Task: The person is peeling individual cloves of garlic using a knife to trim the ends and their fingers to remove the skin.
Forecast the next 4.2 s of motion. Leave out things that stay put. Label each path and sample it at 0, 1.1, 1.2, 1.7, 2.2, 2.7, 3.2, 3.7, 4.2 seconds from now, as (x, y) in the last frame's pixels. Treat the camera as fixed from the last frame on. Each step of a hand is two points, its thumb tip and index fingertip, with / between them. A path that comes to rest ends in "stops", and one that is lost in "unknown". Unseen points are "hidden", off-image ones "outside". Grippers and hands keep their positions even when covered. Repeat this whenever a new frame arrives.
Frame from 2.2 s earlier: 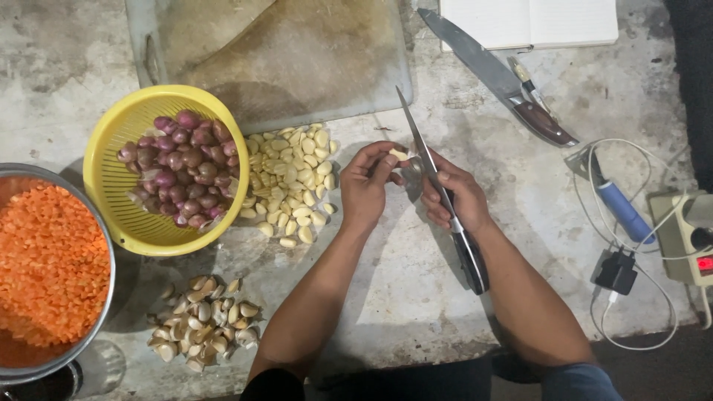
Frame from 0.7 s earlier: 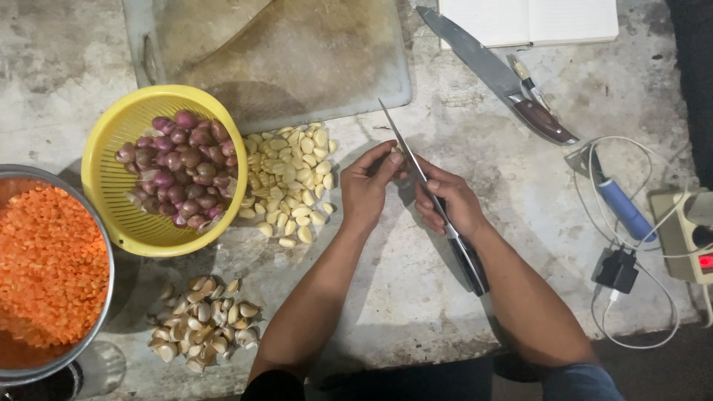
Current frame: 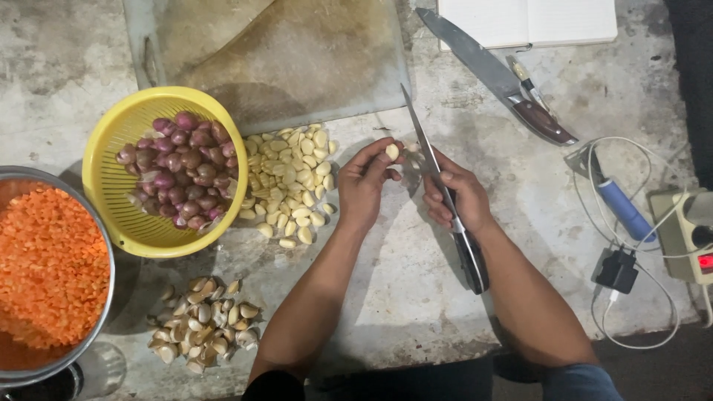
black-handled knife: (442, 190) (439, 195) (436, 196) (429, 202) stops
right hand: (440, 172)/(420, 142) (435, 177)/(420, 143) (431, 181)/(415, 145) (425, 191)/(408, 154) (426, 188)/(409, 156) (428, 190)/(410, 153) (426, 188)/(409, 158) (431, 180)/(406, 150) (426, 187)/(406, 152)

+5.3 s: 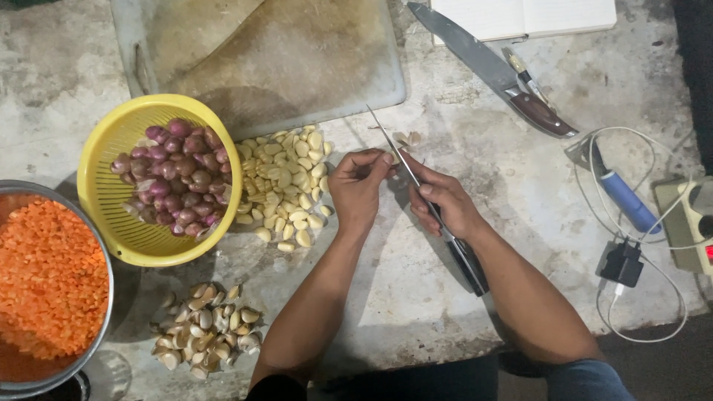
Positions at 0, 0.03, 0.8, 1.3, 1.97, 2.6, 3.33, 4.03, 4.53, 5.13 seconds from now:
black-handled knife: (427, 200) (427, 201) (433, 196) (435, 192) (438, 195) (461, 192) (480, 191) outside outside (575, 373)
left hand: (387, 156)/(381, 156) (388, 156)/(381, 156) (383, 154)/(383, 145) (391, 157)/(388, 138) (308, 173)/(318, 162) outside (456, 171)/(439, 128) (572, 363)/(599, 347) (534, 337)/(533, 338) outside
right hand: (422, 189)/(399, 156) (423, 190)/(399, 157) (428, 180)/(401, 152) (431, 173)/(405, 145) (431, 168)/(422, 153) (456, 164)/(429, 157) (481, 155)/(460, 152) outside outside (602, 353)/(555, 337)

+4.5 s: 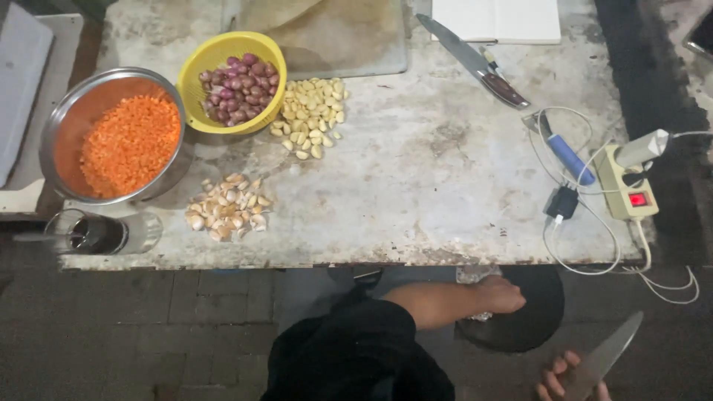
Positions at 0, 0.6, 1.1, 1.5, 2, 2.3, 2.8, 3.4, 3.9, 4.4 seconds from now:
black-handled knife: (593, 368) (500, 218) (434, 131) (419, 118) (411, 119) stops
left hand: (504, 306)/(503, 309) (357, 302)/(350, 299) (264, 201)/(267, 201) (333, 139)/(333, 131) (385, 98)/(381, 88) (387, 97)/(382, 87) (386, 96)/(382, 85) (387, 91)/(387, 83) stops
right hand: (600, 380)/(568, 351) (517, 196)/(485, 186) (438, 94)/(410, 94) (420, 90)/(396, 92) (409, 95)/(393, 97) (401, 99)/(391, 94) (400, 102)/(392, 91) (403, 104)/(395, 92) (404, 100)/(395, 88) (405, 98)/(396, 87)

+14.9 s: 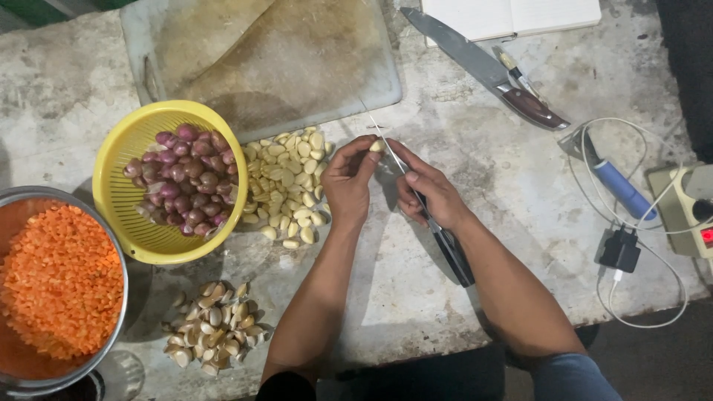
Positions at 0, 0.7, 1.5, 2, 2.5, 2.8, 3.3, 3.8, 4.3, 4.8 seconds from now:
left hand: (376, 152)/(369, 141) (373, 152)/(368, 141) (372, 152)/(364, 139) (373, 153)/(364, 140) (371, 152)/(364, 138) (373, 152)/(364, 140) (373, 153)/(363, 142) (372, 151)/(363, 139) (372, 152)/(366, 139) (352, 157)/(351, 143)

